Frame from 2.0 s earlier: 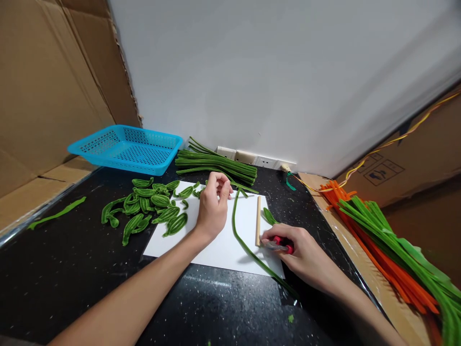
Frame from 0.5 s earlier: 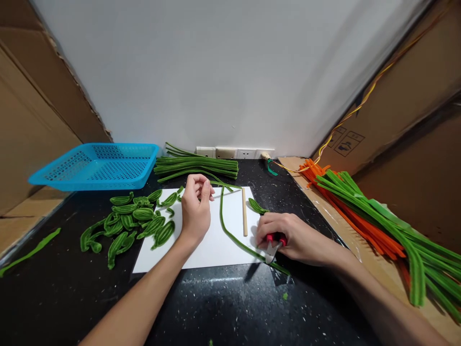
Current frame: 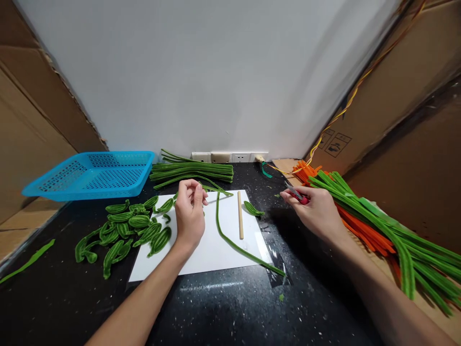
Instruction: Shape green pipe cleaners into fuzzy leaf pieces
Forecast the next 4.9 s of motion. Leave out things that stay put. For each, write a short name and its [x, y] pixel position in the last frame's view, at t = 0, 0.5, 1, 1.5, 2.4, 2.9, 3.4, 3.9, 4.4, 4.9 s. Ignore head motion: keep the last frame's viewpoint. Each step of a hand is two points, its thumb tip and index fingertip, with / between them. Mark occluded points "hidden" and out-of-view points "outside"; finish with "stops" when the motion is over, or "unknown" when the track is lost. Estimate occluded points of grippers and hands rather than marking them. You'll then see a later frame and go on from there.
red-handled cutting pliers: [297, 195] [308, 191] [287, 202] [292, 200] [279, 228] [292, 220] [310, 191] [304, 199] [282, 224] [286, 216]
short green pipe cleaner: [210, 188] [210, 180] [239, 198] [246, 198] [263, 212] [267, 210] [275, 193] [269, 198] [260, 244] [263, 235]
left hand: [202, 184]/[200, 189] [192, 185]/[192, 186] [226, 197]/[226, 201] [231, 194]/[230, 201] [262, 219]/[260, 238] [259, 217]/[255, 236] [252, 207]/[253, 221] [232, 194]/[251, 205] [232, 194]/[262, 204] [231, 195]/[251, 193]
right hand: [280, 193]/[282, 199] [284, 186]/[285, 189] [261, 202]/[254, 197] [266, 200]/[259, 191] [270, 225]/[252, 206] [278, 212]/[264, 201] [298, 189]/[292, 182] [286, 192]/[278, 186] [269, 224]/[267, 225] [269, 214]/[268, 212]

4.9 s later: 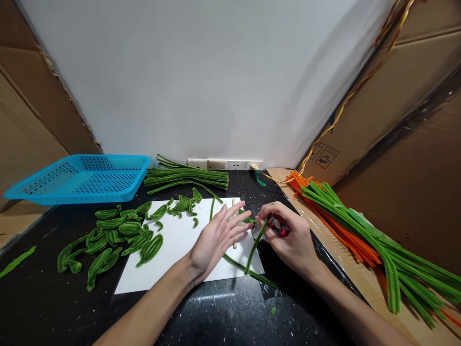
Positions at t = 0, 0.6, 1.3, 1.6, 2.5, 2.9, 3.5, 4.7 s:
red-handled cutting pliers: [278, 226] [304, 210] [290, 222] [289, 226] [290, 225] [307, 206] [312, 211] [287, 226]
short green pipe cleaner: [256, 245] [261, 207] [253, 216] [246, 219] [260, 239] [281, 200] [277, 201] [251, 201]
left hand: [226, 203]/[245, 202] [231, 208]/[234, 198] [216, 218]/[228, 221] [213, 217]/[225, 221] [215, 217]/[226, 221] [215, 217]/[226, 222] [215, 217]/[226, 222] [242, 215]/[242, 228]
right hand: [262, 223]/[261, 221] [283, 202]/[280, 190] [273, 211]/[266, 206] [267, 215]/[261, 210] [271, 219]/[263, 216] [296, 197]/[291, 188] [293, 196]/[291, 189] [268, 216]/[266, 191]

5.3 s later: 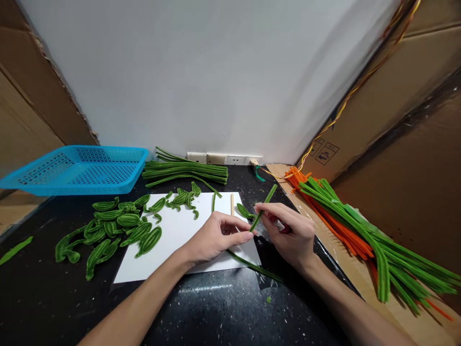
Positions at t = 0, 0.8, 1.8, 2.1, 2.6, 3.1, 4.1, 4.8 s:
red-handled cutting pliers: [282, 227] [283, 215] [275, 220] [278, 223] [271, 223] [273, 219] [261, 225] [256, 225]
short green pipe cleaner: [263, 208] [255, 217] [254, 206] [255, 206] [252, 205] [252, 209] [233, 191] [231, 192]
left hand: [256, 237]/[256, 235] [248, 215]/[242, 201] [248, 216]/[245, 215] [253, 220]/[248, 226] [254, 224]/[249, 228] [257, 226]/[252, 228] [231, 198]/[227, 202] [223, 199]/[223, 196]
right hand: [263, 215]/[254, 209] [258, 214]/[253, 210] [265, 204]/[263, 208] [270, 200]/[269, 210] [259, 206]/[257, 210] [258, 206]/[255, 210] [258, 229]/[252, 218] [247, 212]/[237, 197]

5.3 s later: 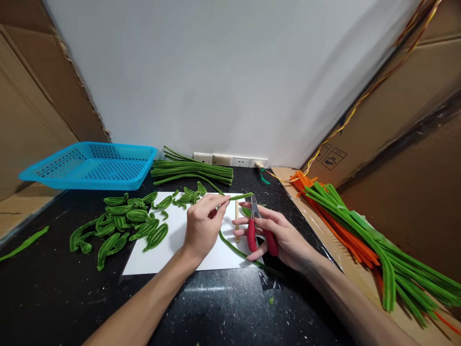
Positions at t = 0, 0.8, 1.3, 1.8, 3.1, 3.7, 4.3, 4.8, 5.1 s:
red-handled cutting pliers: [258, 227] [264, 229] [267, 227] [273, 235] [273, 230] stops
short green pipe cleaner: [240, 197] [252, 203] [259, 205] [262, 209] [260, 207] [261, 207] [260, 206] [259, 207] [258, 209]
left hand: [227, 203]/[234, 198] [227, 208]/[243, 200] [222, 213]/[247, 203] [223, 215]/[250, 207] [219, 211]/[246, 206] [220, 212]/[245, 206] stops
right hand: [252, 219]/[241, 203] [260, 224]/[244, 214] [263, 221]/[245, 222] [275, 232]/[245, 226] [272, 223]/[252, 229] [271, 221]/[250, 228] [270, 219]/[250, 223] [268, 224]/[249, 228] [268, 224]/[254, 235]

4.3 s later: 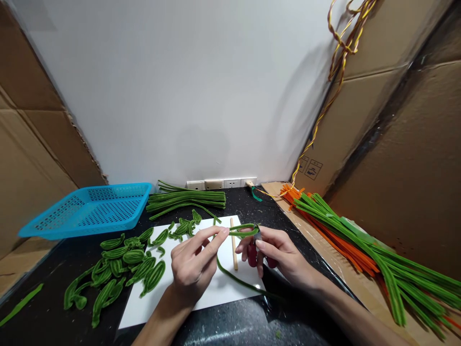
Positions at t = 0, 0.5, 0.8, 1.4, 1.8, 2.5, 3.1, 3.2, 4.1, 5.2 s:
short green pipe cleaner: [244, 230] [242, 232] [243, 233] [238, 230] [239, 230] [240, 231] [242, 232] [240, 229] [231, 224] [228, 225]
left hand: [209, 240]/[229, 231] [208, 242]/[227, 232] [209, 240]/[227, 232] [214, 238]/[225, 232] [216, 238]/[225, 233] [218, 238]/[228, 232] [219, 239]/[229, 233] [219, 238]/[228, 232] [224, 230]/[226, 231] [227, 228]/[225, 237]
right hand: [255, 242]/[239, 248] [255, 246]/[240, 253] [253, 247]/[245, 260] [251, 249]/[248, 258] [250, 246]/[250, 261] [238, 278]/[250, 268] [234, 269]/[255, 266] [236, 263]/[252, 261] [258, 263]/[237, 231] [254, 246]/[245, 234]

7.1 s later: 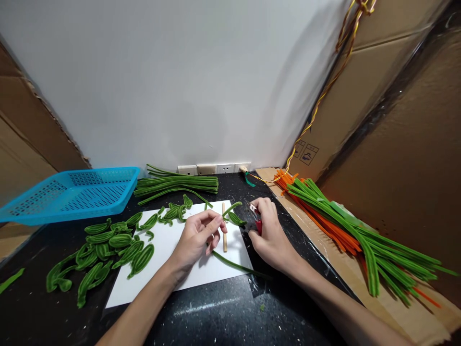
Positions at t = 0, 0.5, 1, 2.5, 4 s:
left hand: [226, 216]/[224, 228] [239, 228]/[236, 235] [231, 220]/[231, 228] stops

